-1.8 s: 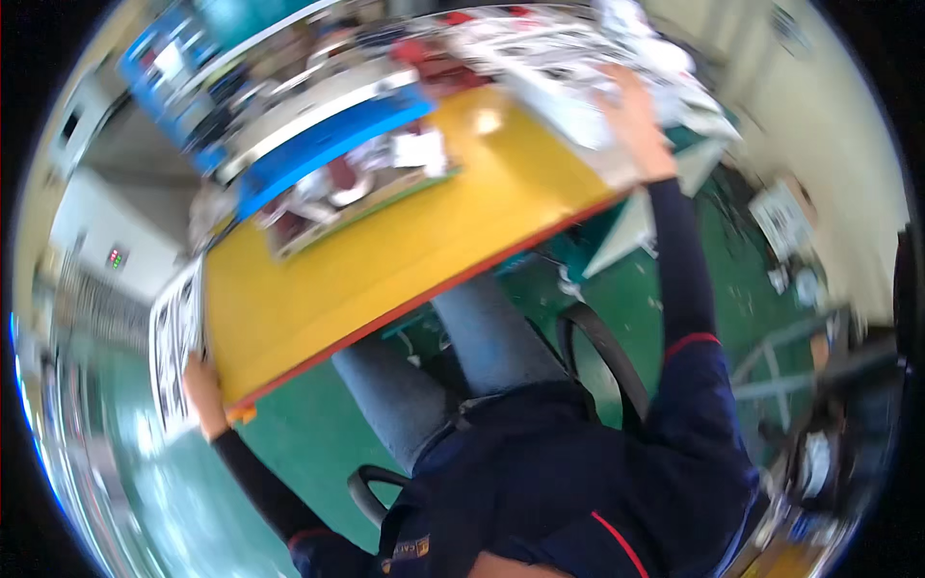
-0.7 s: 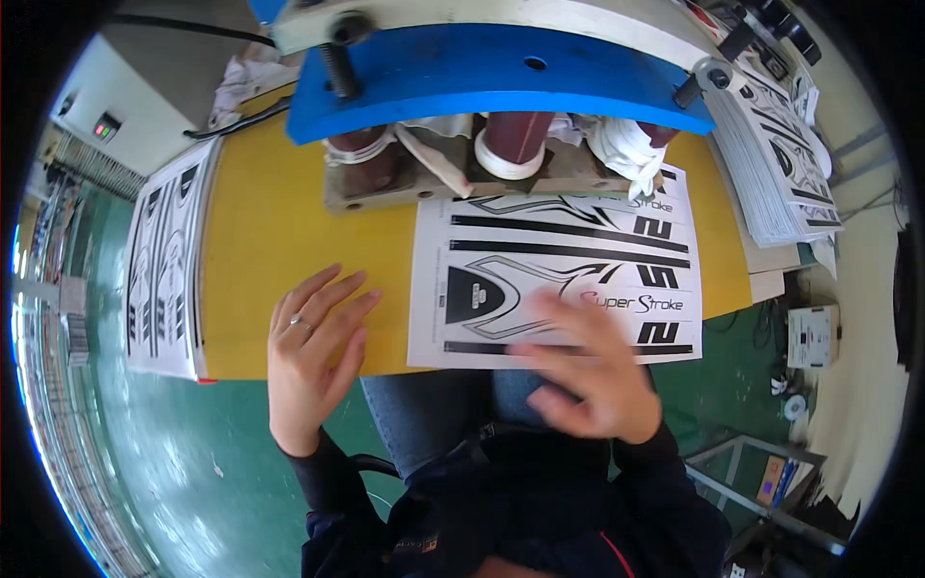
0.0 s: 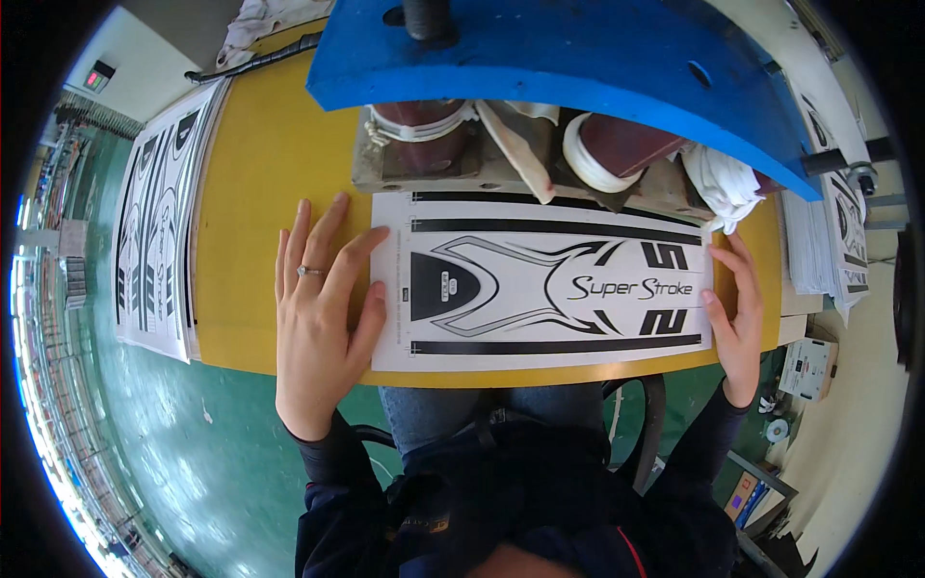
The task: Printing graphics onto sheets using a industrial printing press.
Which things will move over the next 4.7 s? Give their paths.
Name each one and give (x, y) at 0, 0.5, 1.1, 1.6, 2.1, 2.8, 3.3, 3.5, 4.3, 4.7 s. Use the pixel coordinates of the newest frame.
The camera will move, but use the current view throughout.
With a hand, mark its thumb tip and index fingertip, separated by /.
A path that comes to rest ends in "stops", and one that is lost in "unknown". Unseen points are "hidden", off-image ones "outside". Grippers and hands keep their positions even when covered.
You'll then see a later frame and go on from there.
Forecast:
white sheet with black Super Stroke graphics: (546, 277) (546, 275) (547, 276) (550, 281) (566, 280) stops
left hand: (359, 286)/(379, 234) (359, 286)/(376, 228) (359, 280)/(375, 228) (358, 280)/(375, 226) (339, 279)/(359, 224) stops
right hand: (705, 295)/(714, 251) (708, 287)/(719, 233) (708, 289)/(720, 234) (709, 293)/(721, 238) (701, 290)/(714, 236) stops

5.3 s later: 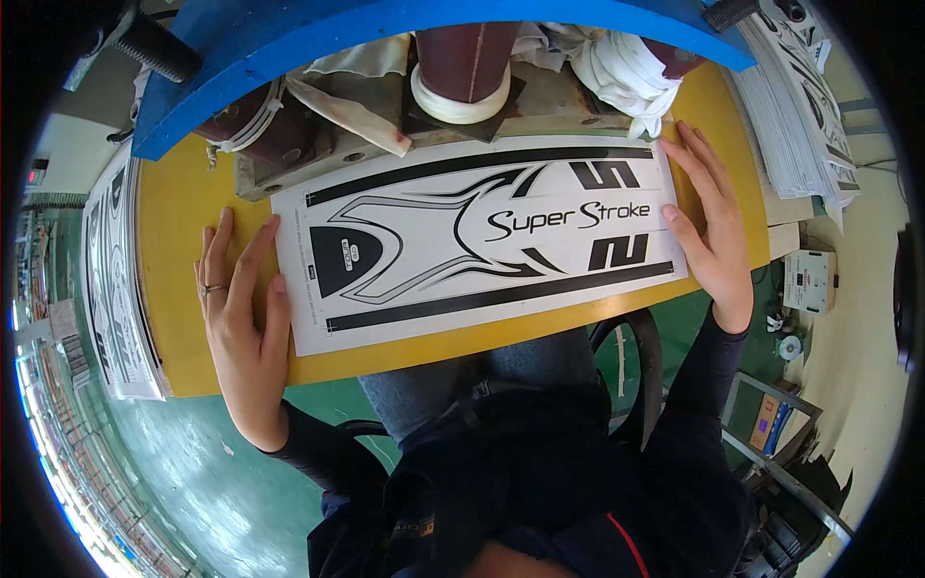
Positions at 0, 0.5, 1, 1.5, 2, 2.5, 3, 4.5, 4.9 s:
left hand: (268, 280)/(270, 227) (269, 278)/(270, 225) (274, 281)/(274, 228) (266, 283)/(267, 229) (262, 282)/(269, 227) (261, 279)/(257, 224) (267, 282)/(259, 229) (320, 377)/(315, 338) (298, 359)/(296, 320)
right hand: (669, 206)/(666, 144) (668, 204)/(666, 142) (669, 206)/(668, 145) (665, 206)/(665, 144) (674, 203)/(680, 132) (675, 200)/(678, 133) (668, 198)/(677, 140) (695, 263)/(694, 256) (688, 302)/(677, 270)

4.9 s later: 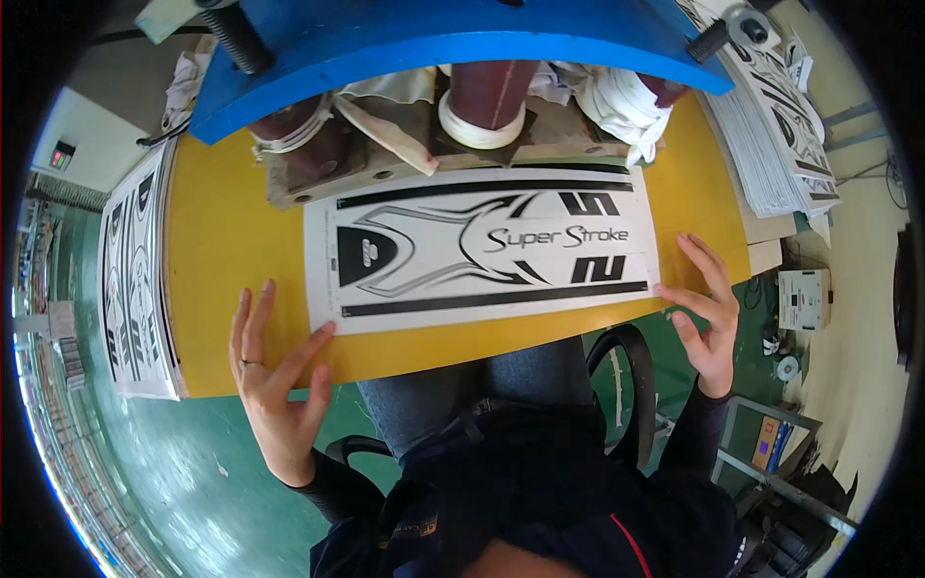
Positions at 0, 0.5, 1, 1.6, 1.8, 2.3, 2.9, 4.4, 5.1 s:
white sheet with black Super Stroke graphics: (481, 243) (472, 189) (470, 189) (472, 189) (464, 188) (482, 188) stops
left hand: (318, 365)/(318, 330) (324, 293)/(319, 235) (339, 291)/(323, 222) stops
right hand: (672, 316)/(661, 288) (658, 222)/(653, 181) stops

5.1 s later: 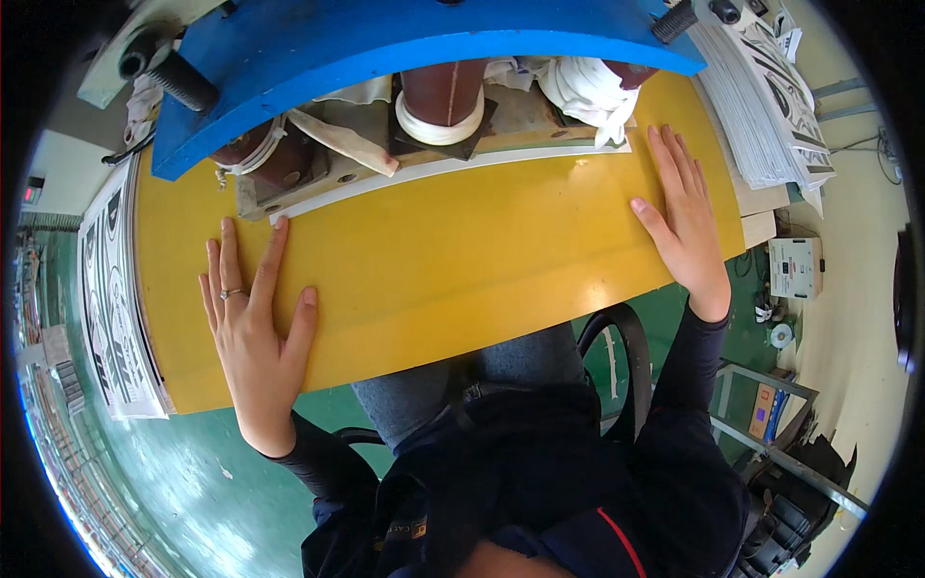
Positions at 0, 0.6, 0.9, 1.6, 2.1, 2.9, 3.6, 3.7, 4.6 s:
white sheet with black Super Stroke graphics: (445, 166) (440, 164) (440, 164) (440, 164) (440, 164) (440, 164) (446, 154) (450, 154) (366, 272)
left hand: (301, 291)/(281, 223) (310, 281)/(284, 222) (392, 443)/(405, 387) unknown
right hand: (632, 200)/(653, 129) (639, 197)/(654, 135) (649, 189)/(662, 137) (638, 191)/(653, 134) (644, 196)/(661, 138) unknown

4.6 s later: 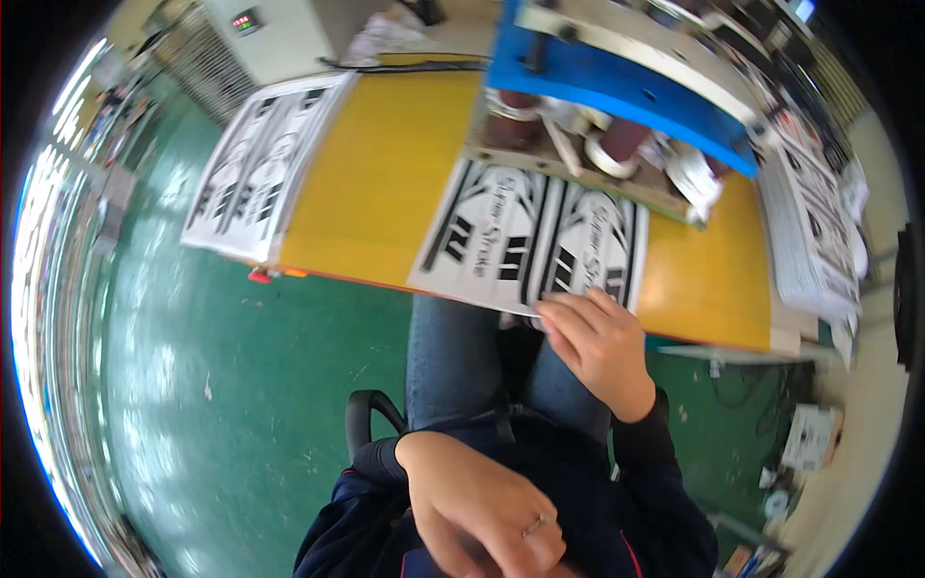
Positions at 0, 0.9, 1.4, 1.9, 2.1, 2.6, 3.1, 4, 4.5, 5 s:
white sheet with black Super Stroke graphics: (538, 238) (263, 157) (299, 172) (257, 165) (273, 175) (268, 163) stops
white sheet with black Super Stroke graphics: (824, 231) (824, 231) (820, 236) (717, 268) (648, 264) (576, 258) (581, 251) (582, 258) (566, 285) (580, 269)
left hand: outside (176, 191)/(170, 190) (232, 190)/(224, 185) (192, 173)/(188, 181) (216, 172)/(203, 165) (407, 230)/(429, 204) (446, 235)/(466, 201) (443, 236)/(463, 201) (429, 229)/(452, 198) (427, 226)/(449, 198)
right hand: (547, 327)/(543, 307) (839, 232)/(857, 219) (818, 260)/(820, 236) (638, 356)/(659, 305) (554, 359)/(571, 294) (696, 300)/(700, 281) (710, 289)/(711, 258) (712, 290)/(713, 260) unknown

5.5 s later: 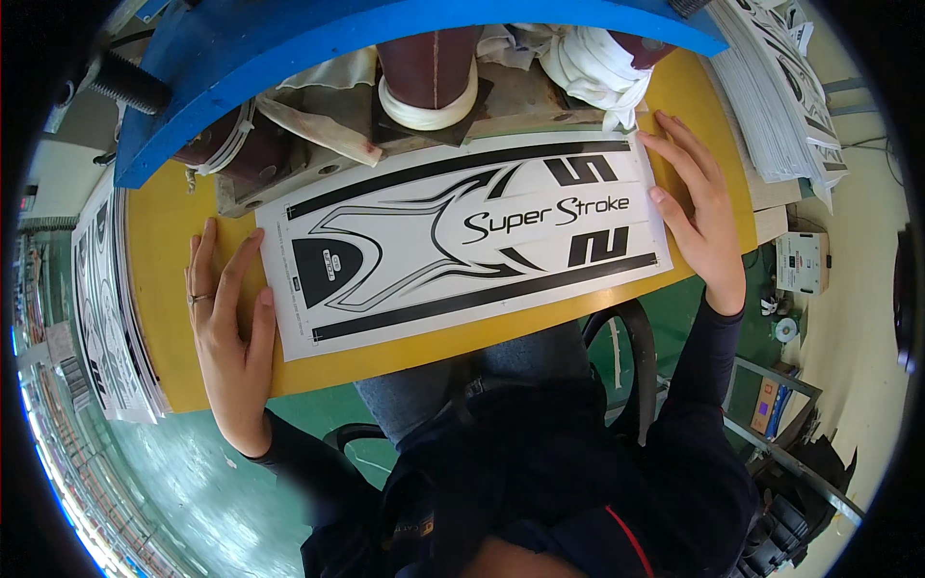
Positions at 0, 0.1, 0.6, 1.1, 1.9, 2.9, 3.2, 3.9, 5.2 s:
white sheet with black Super Stroke graphics: (460, 236) (459, 236) (460, 236) (461, 235) (460, 226) (458, 222) (458, 222) (458, 222) (415, 215)

